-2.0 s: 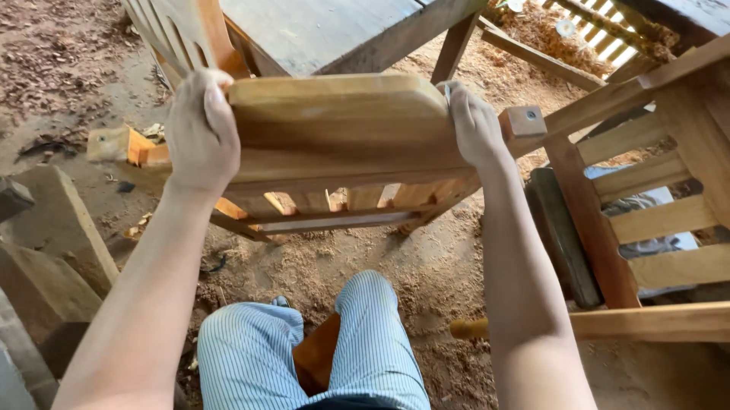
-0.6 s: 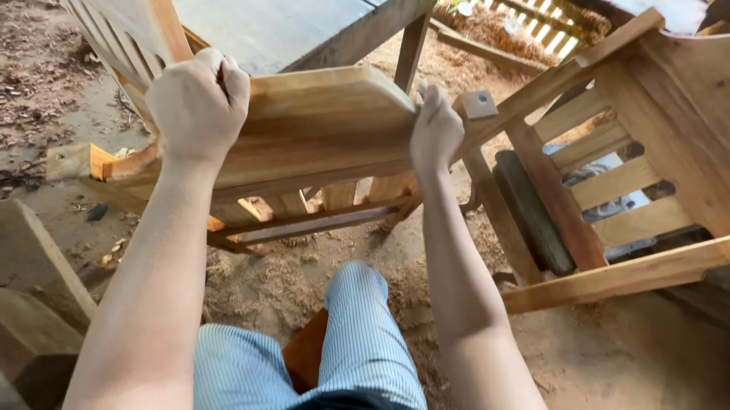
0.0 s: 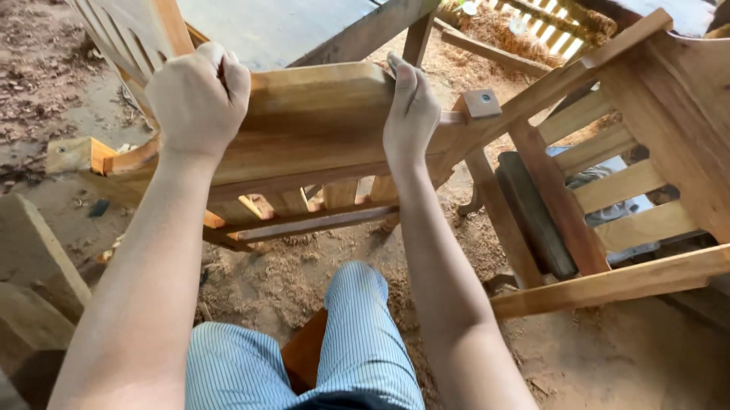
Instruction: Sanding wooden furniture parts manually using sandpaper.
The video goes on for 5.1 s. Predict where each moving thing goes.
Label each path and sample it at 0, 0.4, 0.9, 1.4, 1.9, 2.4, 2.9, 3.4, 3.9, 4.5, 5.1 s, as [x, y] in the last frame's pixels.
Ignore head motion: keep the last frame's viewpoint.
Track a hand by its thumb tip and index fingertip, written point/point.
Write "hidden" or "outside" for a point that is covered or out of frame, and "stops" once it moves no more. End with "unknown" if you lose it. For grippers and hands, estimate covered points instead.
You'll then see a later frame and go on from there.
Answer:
slatted wooden chair back with arched top: [310, 155] [310, 152] [313, 150] [304, 157] [305, 155] [306, 150] [304, 149] [303, 147] [306, 146] [295, 149] [304, 146]
small gray piece of sandpaper: [391, 66] [430, 106] [433, 107] [421, 111] [410, 104] [396, 74] [390, 73] [368, 36] [376, 40] stops
left hand: [219, 49]/[220, 85] [223, 51]/[230, 83] [225, 49]/[231, 84] [208, 46]/[212, 83] [213, 42]/[216, 80] [215, 45]/[221, 77] [221, 44]/[226, 71] [212, 37]/[220, 58] [211, 35]/[216, 74] [209, 22]/[207, 61] [209, 32]/[214, 53]
right hand: [410, 68]/[403, 58] [428, 114]/[432, 103] [439, 117]/[435, 100] [412, 113]/[425, 94] [414, 113]/[411, 100] [391, 97]/[392, 78] [395, 86]/[392, 68] [378, 59]/[377, 39] [388, 61]/[387, 45] [343, 45]/[342, 30] [384, 68]/[389, 51]

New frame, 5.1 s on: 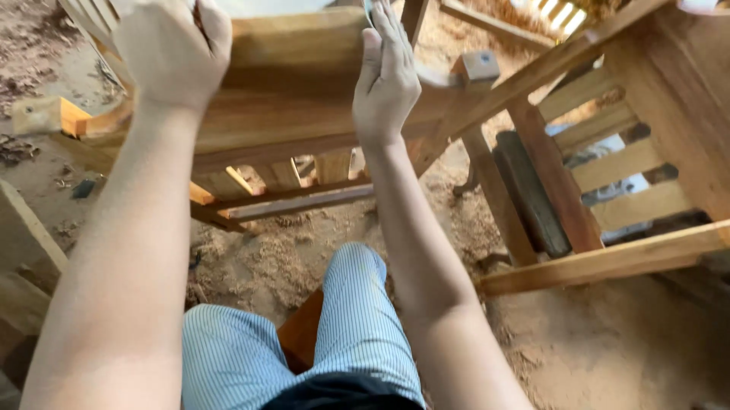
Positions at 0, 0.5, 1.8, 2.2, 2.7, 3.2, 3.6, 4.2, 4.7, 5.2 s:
slatted wooden chair back with arched top: [294, 125] [292, 122] [289, 128] [285, 120] [287, 122] [284, 127] [280, 119] [282, 119] [280, 113] [279, 109]
small gray piece of sandpaper: [370, 14] [392, 40] [391, 37] [391, 33] [387, 28] [384, 38] [420, 62] [397, 29] [368, 15] [399, 38]
left hand: outside/[194, 25] [179, 3]/[192, 36] outside/[206, 33] outside/[204, 26] outside/[209, 25] outside/[216, 26] outside/[210, 24] outside/[204, 16] outside/[200, 23] outside/[194, 16]
right hand: [377, 39]/[381, 22] [368, 61]/[384, 31] [370, 55]/[388, 24] [384, 56]/[393, 27] [386, 55]/[395, 28] [364, 59]/[386, 24] [360, 74]/[413, 47] [343, 63]/[400, 26] [360, 52]/[387, 9] [389, 57]/[404, 28]

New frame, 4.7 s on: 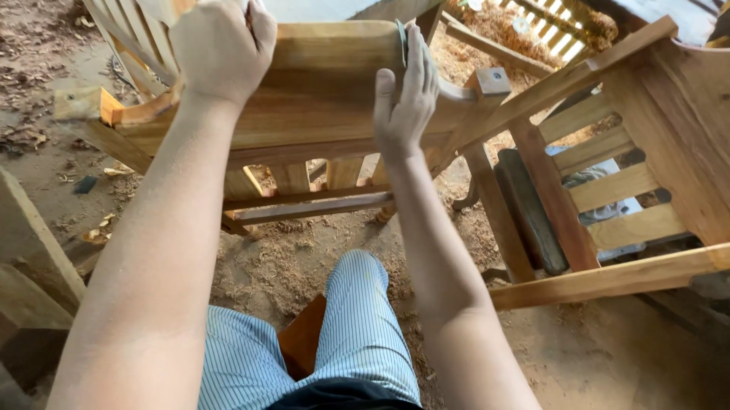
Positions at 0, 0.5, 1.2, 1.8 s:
small gray piece of sandpaper: [403, 42] [428, 64] [424, 60] hidden
left hand: [243, 8]/[246, 37] [238, 3]/[241, 30] [254, 5]/[253, 34] [266, 9]/[265, 40]
right hand: [391, 75]/[421, 38] [417, 81]/[433, 55] [433, 53]/[417, 56] [441, 51]/[437, 89]

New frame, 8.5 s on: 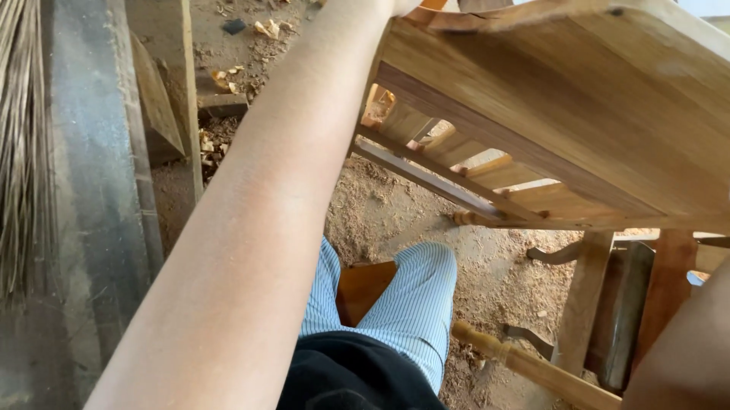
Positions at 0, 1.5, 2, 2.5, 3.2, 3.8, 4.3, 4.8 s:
slatted wooden chair back with arched top: hidden hidden hidden [519, 123] [531, 95] [524, 99] [512, 97] [509, 92]
small gray piece of sandpaper: hidden hidden hidden [647, 56] outside [722, 118] [688, 134] [708, 114]

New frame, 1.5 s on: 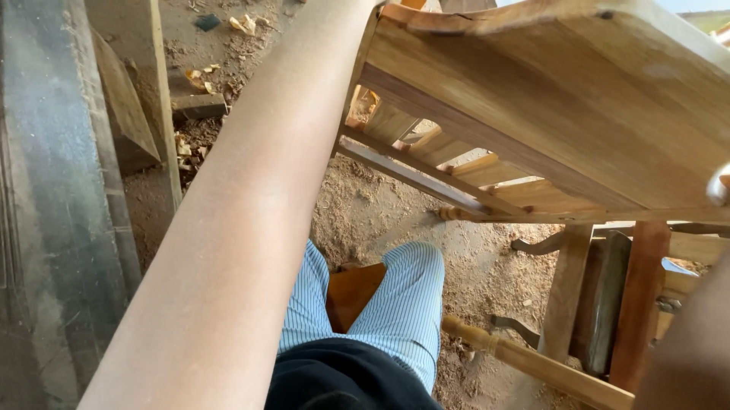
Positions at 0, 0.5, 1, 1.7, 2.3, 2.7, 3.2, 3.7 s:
slatted wooden chair back with arched top: hidden hidden [501, 122] [512, 93] [505, 96] [493, 96] [490, 90] hidden
small gray piece of sandpaper: hidden hidden [623, 52] outside [696, 108] [665, 125] [682, 105] [690, 110]

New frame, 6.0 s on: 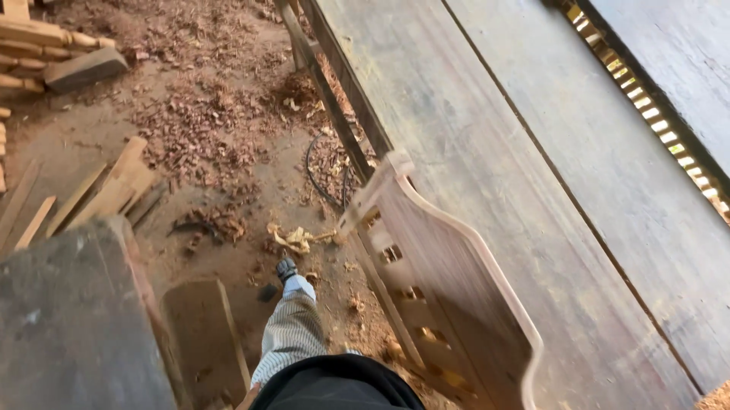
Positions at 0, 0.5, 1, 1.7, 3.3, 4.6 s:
small gray piece of sandpaper: hidden hidden hidden [442, 90] [448, 74] hidden

